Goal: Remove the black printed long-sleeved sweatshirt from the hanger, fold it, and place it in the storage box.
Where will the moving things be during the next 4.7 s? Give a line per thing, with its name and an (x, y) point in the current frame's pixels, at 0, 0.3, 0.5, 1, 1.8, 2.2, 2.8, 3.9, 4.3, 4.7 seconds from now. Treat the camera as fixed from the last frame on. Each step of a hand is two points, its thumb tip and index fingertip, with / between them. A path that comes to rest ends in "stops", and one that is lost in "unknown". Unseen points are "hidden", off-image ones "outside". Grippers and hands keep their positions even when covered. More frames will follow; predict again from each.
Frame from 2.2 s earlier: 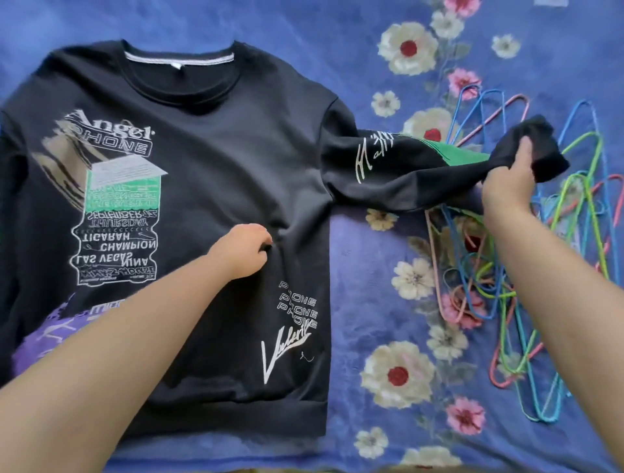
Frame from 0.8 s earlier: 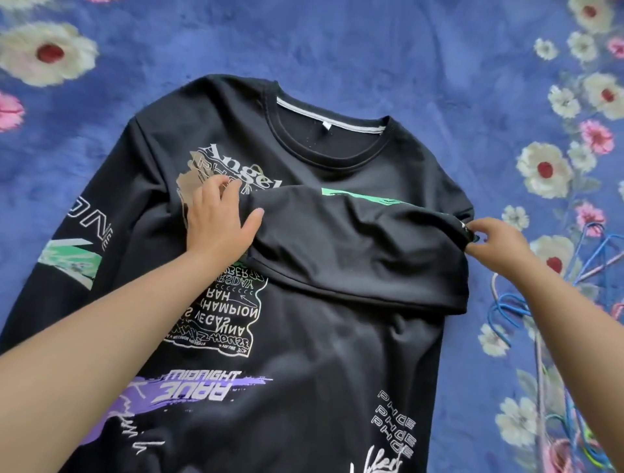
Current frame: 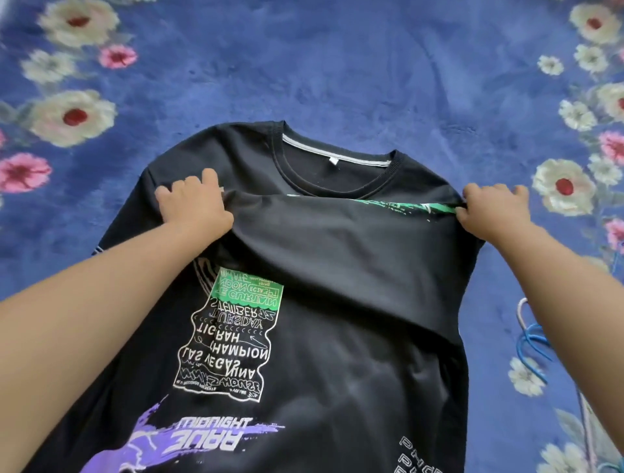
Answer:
black printed sweatshirt: (297, 317) (304, 321) (298, 322) (309, 332) (314, 305) (306, 307) (306, 311) (285, 359) (211, 413) (287, 350)
left hand: (219, 209)/(207, 189) (283, 283)/(282, 236) (250, 292)/(287, 251) (298, 279)/(301, 266) (326, 250)/(308, 225) (322, 255)/(306, 213) (250, 190)/(230, 190) (51, 370)/(67, 365) (82, 229)/(65, 235) (299, 227)/(306, 215)
right hand: (466, 202)/(474, 200) (416, 280)/(435, 237) (440, 328)/(420, 281) (468, 342)/(444, 301) (504, 188)/(485, 200) (500, 227)/(499, 220) (404, 299)/(416, 274) (263, 392)/(261, 354) (367, 349)/(357, 338) (503, 365)/(484, 362)

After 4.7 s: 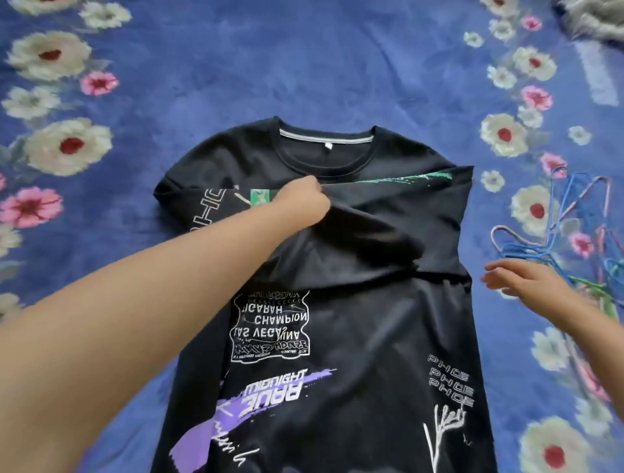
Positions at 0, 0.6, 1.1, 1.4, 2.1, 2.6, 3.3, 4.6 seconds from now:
black printed sweatshirt: (327, 302) (338, 280) (337, 271) (328, 267) (258, 270) (264, 275) (308, 293) (328, 365)
left hand: (316, 198)/(317, 190) (189, 179)/(192, 183) (258, 181)/(253, 146) (243, 285)/(217, 251) (175, 301)/(174, 291) (175, 295)/(153, 297) (169, 296)/(154, 296) outside/(209, 471)
right hand: (492, 272)/(478, 275) (400, 223)/(403, 226) (432, 235)/(437, 221) (330, 204)/(333, 190) (178, 152)/(159, 143) (186, 159)/(167, 141) (326, 270)/(319, 252) outside/(451, 464)

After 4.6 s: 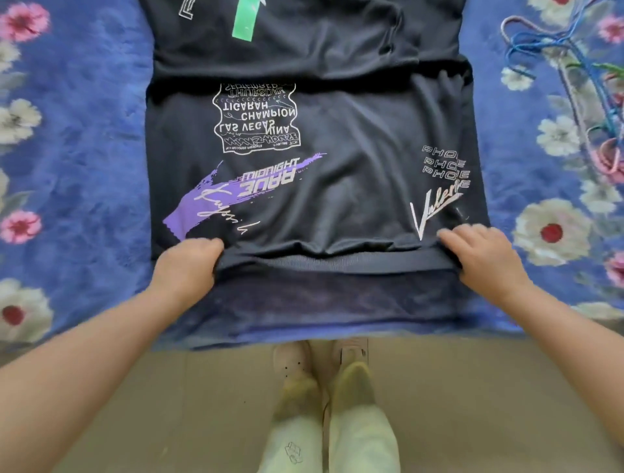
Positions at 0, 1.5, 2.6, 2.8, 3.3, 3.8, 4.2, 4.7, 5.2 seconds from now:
black printed sweatshirt: (312, 132) (318, 128) (303, 141) (306, 135) (307, 121) (310, 129) (312, 96) (306, 112) (312, 121)
left hand: (196, 258)/(215, 245) (126, 92)/(141, 107) (251, 21)/(234, 39) (245, 4)/(232, 21) (251, 11)/(233, 28) (184, 50)/(180, 50) outside outside (196, 3)/outside
right hand: (465, 253)/(441, 231) (529, 75)/(511, 74) (385, 28)/(390, 43) (387, 30)/(397, 42) (393, 31)/(404, 32) (461, 97)/(445, 83) (470, 15)/(470, 28) (453, 2)/(450, 6) (433, 24)/(450, 13)

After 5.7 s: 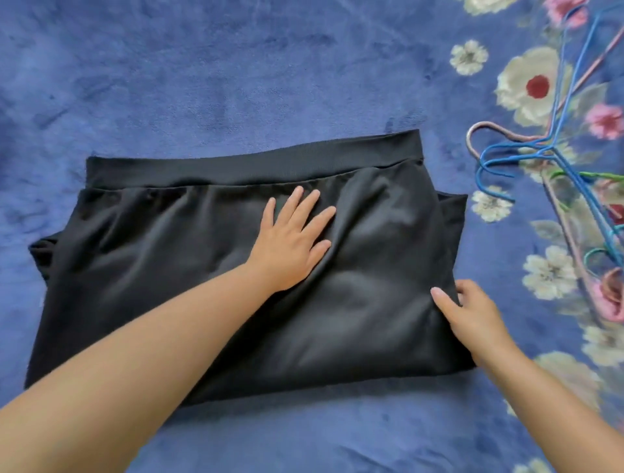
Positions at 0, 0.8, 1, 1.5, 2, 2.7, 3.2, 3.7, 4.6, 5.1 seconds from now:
black printed sweatshirt: (258, 273) (297, 283) (307, 279) (331, 279) (142, 312) (125, 289) (122, 290) (121, 290) (139, 266) (140, 258)
left hand: (327, 241)/(322, 212) (325, 209)/(317, 188) (387, 197)/(392, 185) (402, 190)/(409, 189) (191, 196)/(184, 191) (28, 247)/(48, 247) (88, 291)/(80, 266) (33, 331)/(75, 316) (81, 290)/(79, 283) (78, 226)/(63, 220)
right hand: (428, 289)/(436, 288) (436, 374)/(433, 354) (432, 358)/(448, 354) (443, 360)/(417, 334) (241, 461)/(224, 447) (73, 377)/(61, 379) (167, 374)/(174, 327) (259, 324)/(212, 306) (209, 289)/(236, 286) (209, 205)/(245, 184)

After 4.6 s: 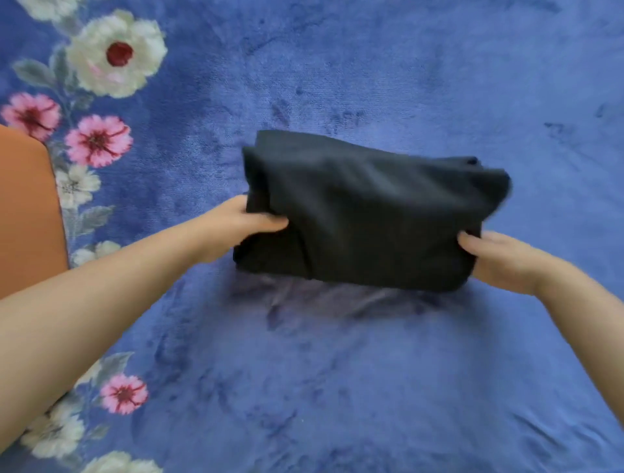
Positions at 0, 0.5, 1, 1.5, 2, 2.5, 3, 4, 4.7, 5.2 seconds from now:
black printed sweatshirt: (366, 215) (368, 206) (356, 204) (361, 204) (359, 206) (367, 244) (334, 311) hidden outside outside
left hand: (290, 231)/(286, 225) (306, 165)/(268, 157) (270, 160)/(261, 165) (348, 190)/(337, 167) (292, 158)/(251, 172) (290, 211)/(302, 230) (254, 302)/(264, 313) unknown
right hand: (428, 247)/(426, 249) (448, 163)/(468, 146) (449, 144)/(452, 171) (386, 191)/(384, 164) (425, 167)/(451, 174) (469, 238)/(419, 237) (418, 287)/(400, 281) unknown

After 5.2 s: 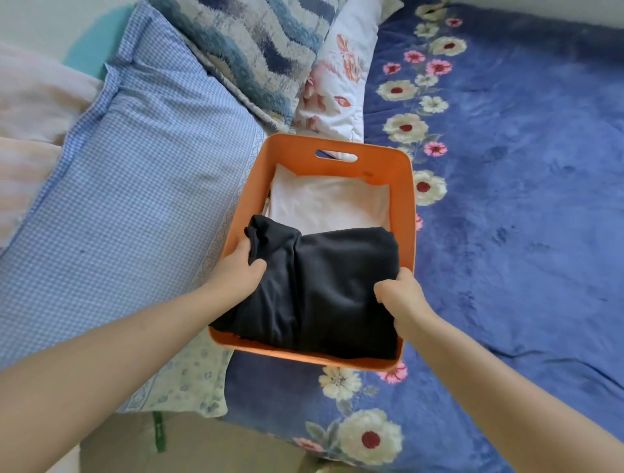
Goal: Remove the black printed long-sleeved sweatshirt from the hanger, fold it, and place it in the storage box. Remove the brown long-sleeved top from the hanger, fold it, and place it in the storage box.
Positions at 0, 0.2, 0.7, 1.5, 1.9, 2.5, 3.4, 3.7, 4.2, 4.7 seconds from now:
black printed sweatshirt: (317, 290) (313, 300) (309, 298) (310, 302) (314, 300) hidden hidden hidden hidden hidden
left hand: (260, 258)/(259, 245) (260, 269)/(252, 252) (289, 272)/(280, 240) (293, 275)/(270, 260) (291, 267)/(272, 245) outside unknown
right hand: (379, 295)/(378, 278) (374, 301)/(387, 273) (338, 287)/(343, 279) (346, 282)/(366, 274) (352, 273)/(369, 258) outside unknown

